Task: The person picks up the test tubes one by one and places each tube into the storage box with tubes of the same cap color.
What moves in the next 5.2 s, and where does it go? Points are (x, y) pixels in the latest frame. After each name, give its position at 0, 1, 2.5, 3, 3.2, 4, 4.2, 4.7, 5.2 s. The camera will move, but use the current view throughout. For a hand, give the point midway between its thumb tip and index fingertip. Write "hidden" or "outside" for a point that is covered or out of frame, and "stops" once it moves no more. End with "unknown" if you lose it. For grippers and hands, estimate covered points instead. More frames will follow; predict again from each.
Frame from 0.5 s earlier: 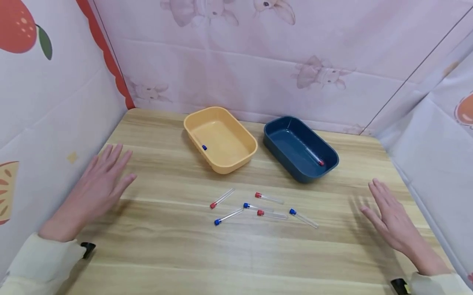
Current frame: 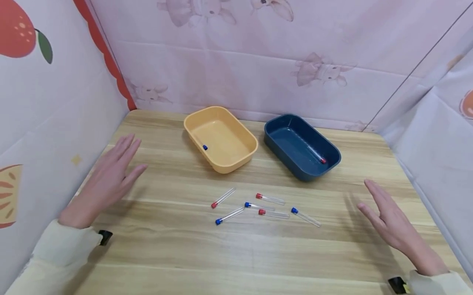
yellow storage box: (221, 140) (221, 140) (221, 140) (221, 140) (221, 139) (217, 140) (214, 140) (209, 142) (202, 146)
blue-capped test tube: (306, 217) (306, 217) (306, 217) (305, 217) (305, 218) (311, 214) (312, 213) stops
left hand: (141, 153) (175, 145) (185, 120) (191, 123) (191, 122) (183, 126) (180, 127) (173, 132) (165, 139)
right hand: (357, 191) (334, 202) (308, 215) (304, 216) (303, 215) (305, 213) stops

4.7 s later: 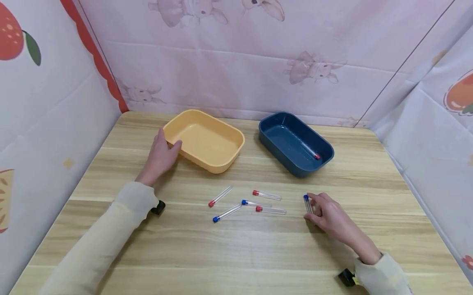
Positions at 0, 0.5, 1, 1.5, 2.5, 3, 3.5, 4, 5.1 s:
yellow storage box: (204, 142) (198, 145) (196, 146) stops
blue-capped test tube: (309, 207) (311, 208) (311, 211) (310, 211) (310, 211) (310, 211) (302, 202) (278, 178) (240, 143)
left hand: (168, 133) (161, 140) (159, 145) (160, 147) (162, 144) (163, 145) stops
right hand: (302, 205) (302, 206) (303, 209) (303, 209) (303, 210) (303, 210) (297, 203) (273, 179) (235, 145)

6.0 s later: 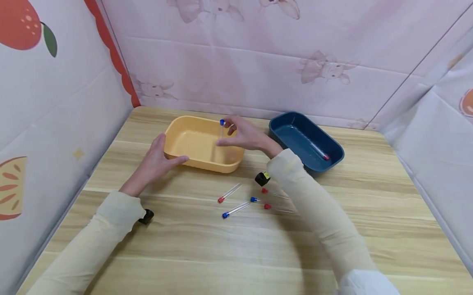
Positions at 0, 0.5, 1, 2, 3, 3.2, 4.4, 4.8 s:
blue-capped test tube: (221, 131) (209, 133) (201, 136) (200, 144) stops
right hand: (216, 134) (205, 134) (196, 138) (197, 143) (233, 131) (238, 135) (250, 176) (245, 188)

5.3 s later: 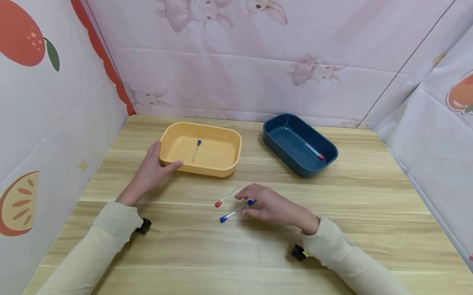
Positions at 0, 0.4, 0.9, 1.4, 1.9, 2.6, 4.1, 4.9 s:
blue-capped test tube: (234, 213) (234, 213) (233, 215) (233, 218) (232, 218) (235, 216) (236, 220) (234, 224)
right hand: (236, 205) (233, 209) (231, 214) (230, 218) (228, 219) (226, 214) (229, 221) (228, 223)

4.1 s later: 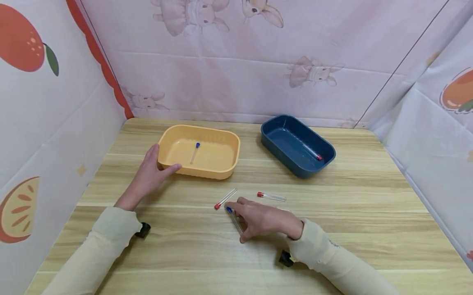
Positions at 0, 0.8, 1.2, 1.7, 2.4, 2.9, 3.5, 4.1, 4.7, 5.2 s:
blue-capped test tube: (236, 222) (234, 226) (234, 215) (234, 189) (226, 160) (221, 145) (213, 138) (206, 142) (203, 146) (202, 149)
right hand: (229, 223) (228, 225) (228, 216) (228, 189) (221, 163) (215, 147) (208, 140) (201, 145) (199, 149) (198, 150)

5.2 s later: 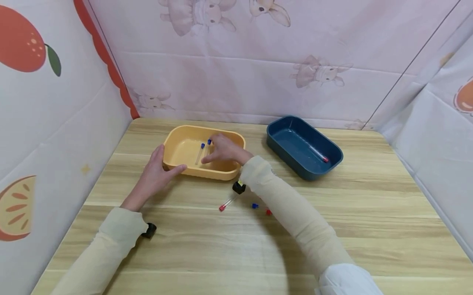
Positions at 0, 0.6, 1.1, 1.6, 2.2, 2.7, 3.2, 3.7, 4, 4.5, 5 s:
right hand: (202, 151) (201, 152) (202, 151) (210, 144) (228, 142) (244, 152) (255, 171) (257, 187) (257, 195) (255, 203) (254, 204)

